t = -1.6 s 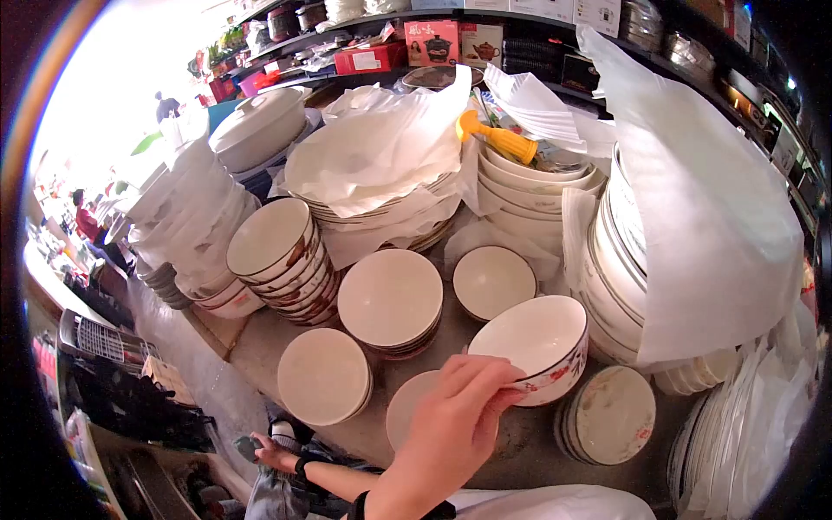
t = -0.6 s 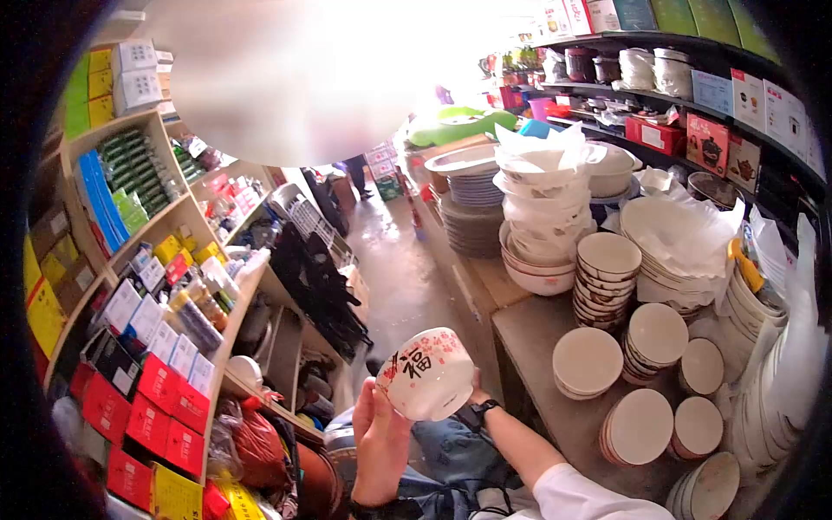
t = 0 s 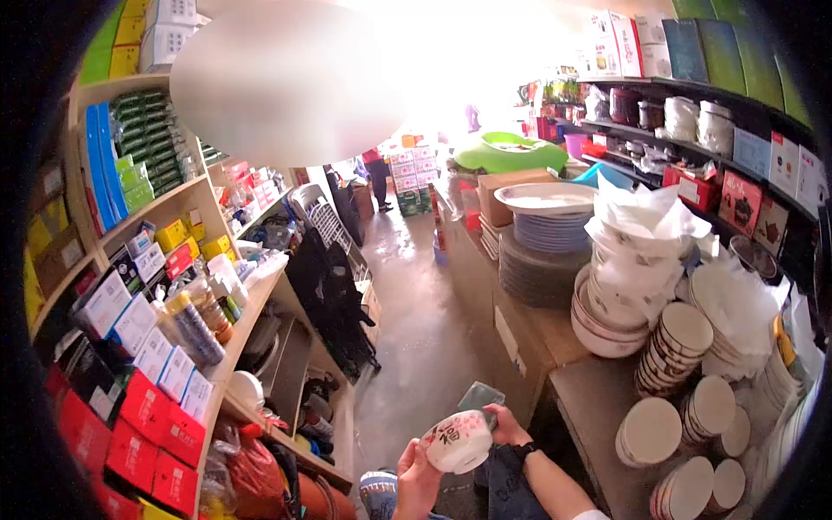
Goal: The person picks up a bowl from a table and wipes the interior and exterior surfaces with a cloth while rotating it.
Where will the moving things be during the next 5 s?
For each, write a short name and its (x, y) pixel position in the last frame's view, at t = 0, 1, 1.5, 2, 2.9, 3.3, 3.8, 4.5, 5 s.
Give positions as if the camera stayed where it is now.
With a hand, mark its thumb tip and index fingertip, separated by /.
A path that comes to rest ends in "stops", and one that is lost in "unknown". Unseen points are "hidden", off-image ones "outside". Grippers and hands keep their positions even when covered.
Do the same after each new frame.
white floral ceramic bowl: (458, 441) (426, 374) (420, 382) (424, 385) (428, 391) (422, 391) (430, 382) stops
light teal cloth: (480, 399) (445, 369) (434, 375) (437, 377) (434, 377) (427, 377) (438, 369) stops
left hand: (414, 442)/(428, 439) (407, 370)/(414, 373) (401, 383)/(411, 379) (401, 381)/(410, 382) (412, 380)/(423, 386) (406, 381)/(416, 384) (411, 373)/(424, 375) stops
right hand: (482, 407)/(476, 409) (447, 360)/(436, 358) (433, 367)/(429, 361) (438, 367)/(433, 367) (434, 368)/(432, 375) (422, 377)/(418, 372) (440, 363)/(433, 368) stops

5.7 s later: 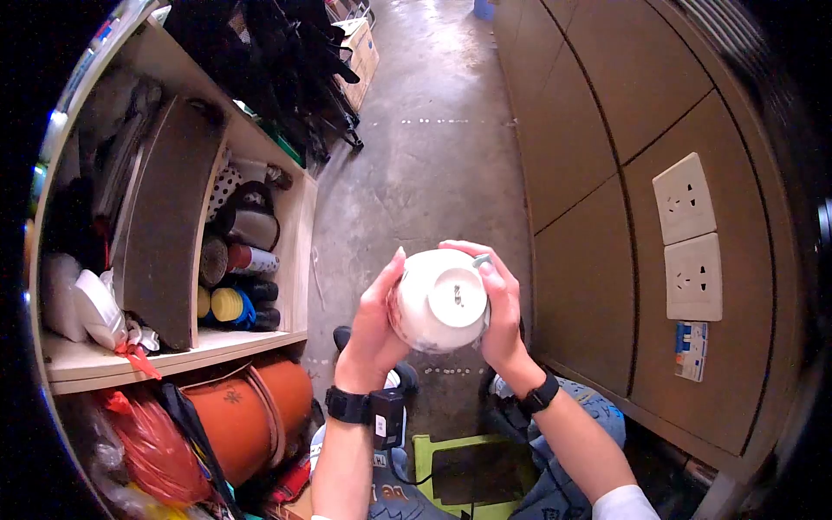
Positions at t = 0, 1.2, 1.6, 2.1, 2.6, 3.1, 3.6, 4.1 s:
white floral ceramic bowl: (439, 300) (463, 280) (473, 262) (478, 261) (469, 275) (456, 281) (474, 258) (479, 268)
light teal cloth: (482, 264) (503, 241) (513, 274) (519, 273) (514, 271) (504, 287) (516, 275) (523, 270)
left hand: (396, 252)/(437, 250) (423, 259)/(455, 246) (473, 280)/(476, 254) (448, 276)/(471, 256) (424, 265)/(459, 256) (425, 262)/(452, 250) (466, 282)/(467, 252) (432, 276)/(463, 250)
right hand: (489, 261)/(453, 245) (506, 236)/(474, 230) (529, 231)/(492, 223) (541, 231)/(505, 221) (516, 233)/(480, 224) (506, 237)/(467, 234) (534, 232)/(497, 220) (535, 227)/(496, 219)

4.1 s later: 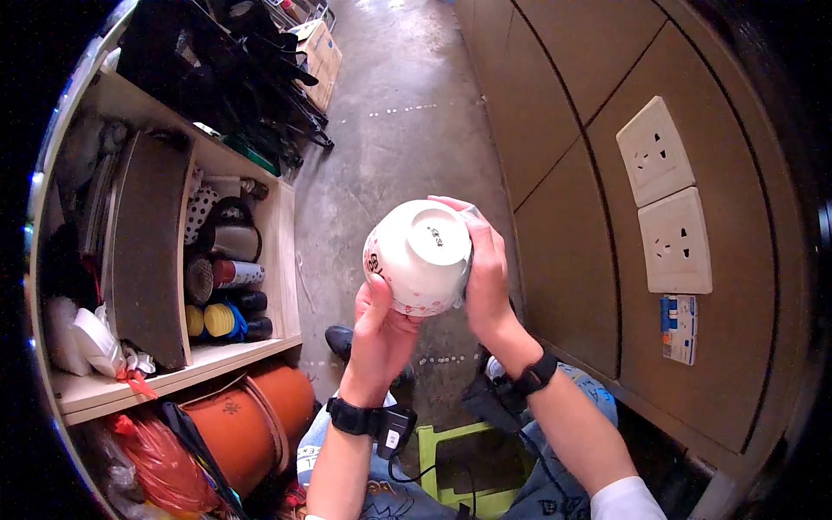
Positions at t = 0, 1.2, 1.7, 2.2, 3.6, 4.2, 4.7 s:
white floral ceramic bowl: (419, 257) (422, 248) (420, 252) (406, 269) (408, 255) (406, 266) (413, 251)
light teal cloth: (468, 253) (465, 266) (468, 269) (454, 281) (458, 276) (453, 280) (462, 275)
left hand: (366, 272)/(402, 240) (425, 271)/(431, 249) (390, 267)/(424, 249) (341, 250)/(395, 232) (354, 258)/(397, 239) (348, 253)/(394, 237) (368, 261)/(404, 238)
right hand: (474, 206)/(434, 203) (482, 213)/(446, 209) (484, 210)/(447, 198) (456, 215)/(419, 199) (467, 212)/(433, 193) (450, 218)/(415, 205) (474, 210)/(438, 194)

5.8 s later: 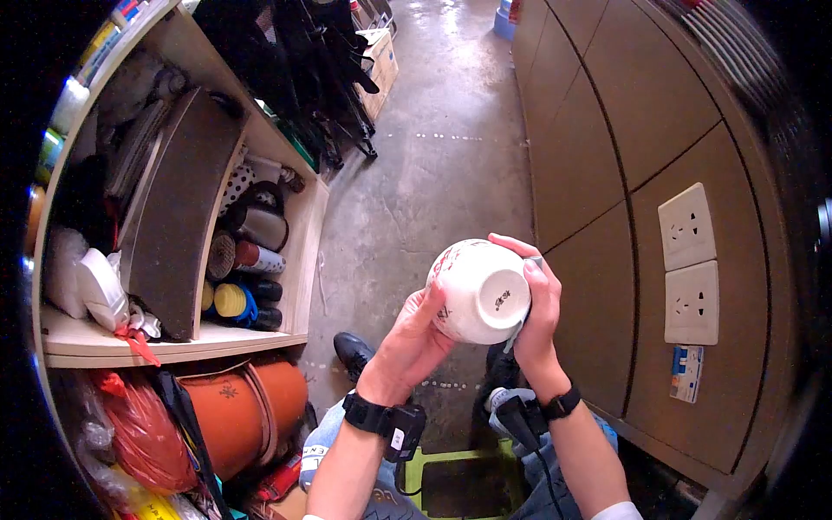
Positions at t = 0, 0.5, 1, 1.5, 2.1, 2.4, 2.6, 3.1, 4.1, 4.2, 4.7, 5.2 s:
white floral ceramic bowl: (478, 291) (477, 289) (474, 298) (470, 302) (469, 307) (464, 315) (468, 299) (456, 317) (464, 304) (463, 304) (465, 296) (445, 289)
light teal cloth: (520, 322) (514, 319) (521, 324) (513, 321) (513, 324) (507, 326) (509, 322) (500, 325) (482, 323) (488, 324) (540, 276) (523, 260)
left hand: (428, 277)/(469, 265) (426, 269)/(465, 259) (425, 285)/(465, 270) (424, 263)/(464, 260) (429, 268)/(469, 266) (422, 268)/(463, 270) (417, 264)/(467, 263) (425, 268)/(454, 269) (417, 272)/(456, 277) (418, 272)/(455, 275) (415, 272)/(442, 257) (397, 267)/(413, 242)
right hand: (533, 258)/(498, 240) (530, 262)/(505, 244) (529, 272)/(493, 247) (516, 270)/(483, 251) (512, 272)/(482, 252) (503, 278)/(472, 261) (517, 264)/(487, 249) (496, 281)/(469, 257) (462, 297)/(474, 316) (463, 299)/(474, 318) (575, 239)/(546, 239) (550, 275)/(532, 215)

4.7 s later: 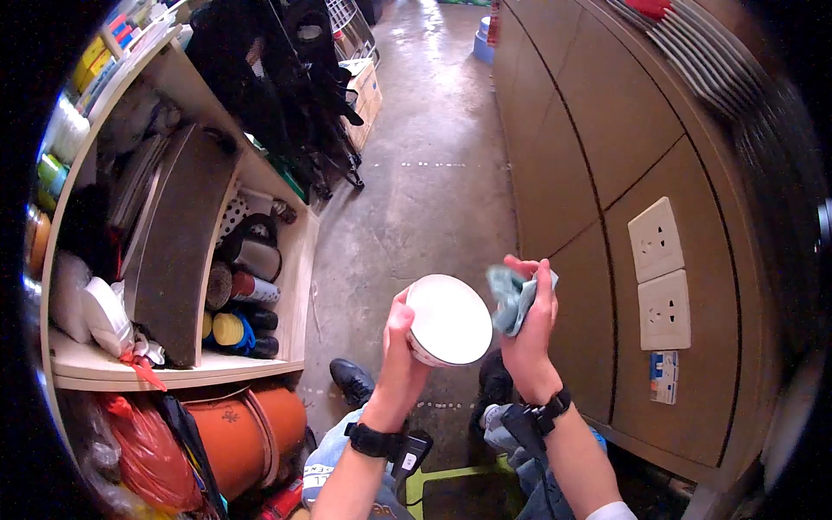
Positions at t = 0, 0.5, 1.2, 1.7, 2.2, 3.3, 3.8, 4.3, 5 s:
white floral ceramic bowl: (447, 320) (428, 315) (408, 308) (436, 315) (435, 316) (444, 316) (432, 313) (421, 316) (417, 325)
light teal cloth: (515, 298) (498, 285) (461, 302) (473, 318) (476, 330) (477, 319) (474, 326) (474, 327) (417, 296)
left hand: (401, 300)/(426, 286) (384, 297)/(398, 273) (447, 324)/(396, 278) (471, 339)/(433, 286) (471, 342)/(434, 287) (476, 344)/(447, 291) (467, 336)/(424, 284) (460, 338)/(417, 282) (380, 295)/(398, 277)
right hand: (545, 262)/(519, 263) (523, 296)/(506, 243) (486, 274)/(448, 268) (487, 280)/(439, 284) (483, 294)/(439, 303) (477, 289)/(439, 292) (465, 303)/(433, 300) (471, 294)/(448, 303) (437, 326)/(420, 287)

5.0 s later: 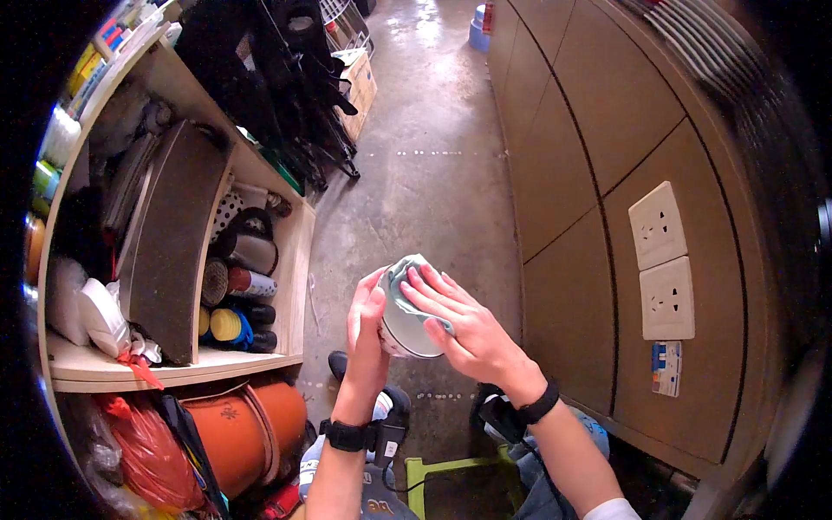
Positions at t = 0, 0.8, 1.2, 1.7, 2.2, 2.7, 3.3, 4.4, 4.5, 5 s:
white floral ceramic bowl: (411, 316) (404, 313) (411, 308) (410, 311) (392, 306) (404, 315) (413, 316) (410, 309) stops
light teal cloth: (410, 286) (424, 342) (452, 309) (419, 292) (452, 294) (449, 278) (442, 300) (421, 313) stops
left hand: (371, 285)/(391, 266) (411, 303)/(398, 273) (408, 293)/(400, 266) (372, 282)/(388, 271) (351, 283)/(369, 269) (374, 288)/(382, 269) (417, 295)/(407, 273) (380, 286)/(387, 267) (379, 286)/(388, 268) (369, 285)/(381, 266)
right hand: (430, 316)/(413, 276) (421, 328)/(421, 341) (493, 262)/(464, 287) (432, 306)/(422, 286) (465, 271)/(458, 290) (457, 280)/(451, 258) (426, 308)/(420, 290) (431, 305)/(416, 298) (436, 295)/(418, 295) (418, 349)/(408, 298)

